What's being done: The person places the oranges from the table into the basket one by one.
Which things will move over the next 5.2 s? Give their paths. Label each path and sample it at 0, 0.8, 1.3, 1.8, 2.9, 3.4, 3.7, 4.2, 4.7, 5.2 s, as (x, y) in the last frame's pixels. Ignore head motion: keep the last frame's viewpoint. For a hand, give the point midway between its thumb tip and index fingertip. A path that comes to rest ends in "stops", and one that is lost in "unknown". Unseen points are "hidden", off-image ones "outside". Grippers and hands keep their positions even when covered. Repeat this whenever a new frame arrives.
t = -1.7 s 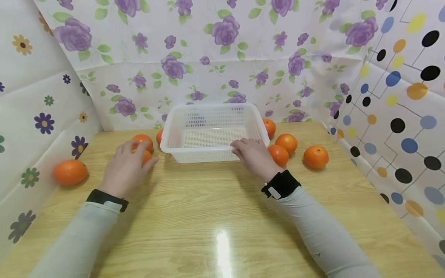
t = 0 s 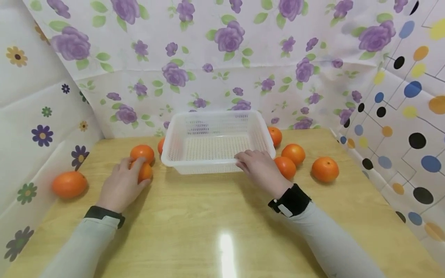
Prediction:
orange: (141, 171) (138, 173) (142, 155) (176, 142) (193, 149) (194, 152) (195, 154) (194, 155) stops
left hand: (147, 170) (146, 169) (149, 151) (179, 139) (200, 147) (200, 151) (201, 152) (200, 154) (200, 149) (187, 144)

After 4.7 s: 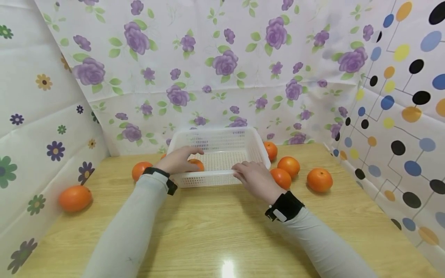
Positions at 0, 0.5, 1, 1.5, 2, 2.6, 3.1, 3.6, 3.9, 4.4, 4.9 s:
left hand: (200, 160) (188, 154) (181, 151) (172, 148) (162, 149) (159, 150) (159, 153) (158, 157) (157, 159) (155, 163) (153, 167)

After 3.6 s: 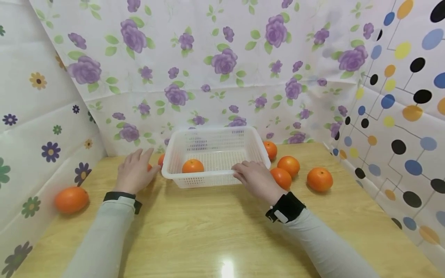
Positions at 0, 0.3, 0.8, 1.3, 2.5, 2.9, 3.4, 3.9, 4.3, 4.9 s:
orange: (143, 172) (143, 172) (143, 172) (142, 172) (143, 172) (143, 166) (146, 156) (159, 152) (173, 149) (195, 155)
left hand: (156, 157) (155, 160) (153, 163) (152, 167) (150, 168) (149, 161) (152, 151) (164, 148) (178, 146) (200, 153)

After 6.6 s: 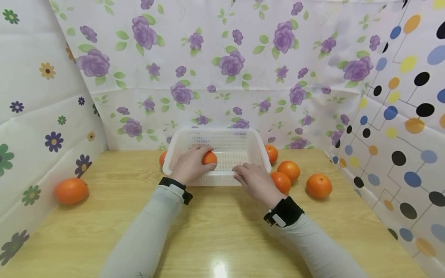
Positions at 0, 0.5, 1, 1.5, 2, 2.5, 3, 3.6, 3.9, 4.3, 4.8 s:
orange: (208, 160) (211, 163) (212, 167) stops
left hand: (212, 156) (216, 161) (217, 164) (217, 164) (212, 153) (195, 138) (178, 136) (165, 141) (163, 143) (163, 149) (170, 155)

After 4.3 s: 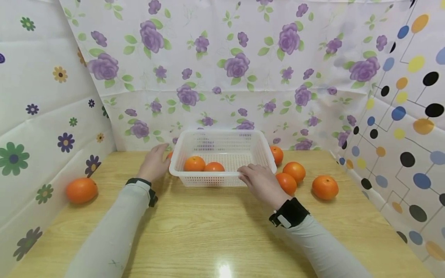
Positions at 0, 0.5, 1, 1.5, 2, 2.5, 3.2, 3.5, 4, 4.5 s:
orange: (170, 158) (170, 158) (171, 158) (171, 158) (169, 159) (163, 156) (163, 146) (172, 145) (191, 149) (202, 149)
left hand: (169, 150) (176, 155) (178, 156) (178, 155) (172, 156) (164, 152) (163, 144) (171, 143) (191, 147) (203, 147)

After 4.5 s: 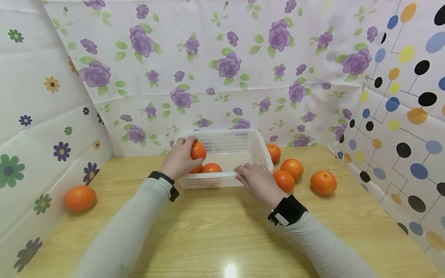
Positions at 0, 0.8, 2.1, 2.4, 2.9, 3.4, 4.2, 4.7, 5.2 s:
orange: (197, 151) (209, 148) (210, 156) (210, 158) stops
left hand: (198, 148) (210, 145) (213, 154) (213, 155) (212, 156) (212, 149) (209, 142) (196, 146) (166, 154)

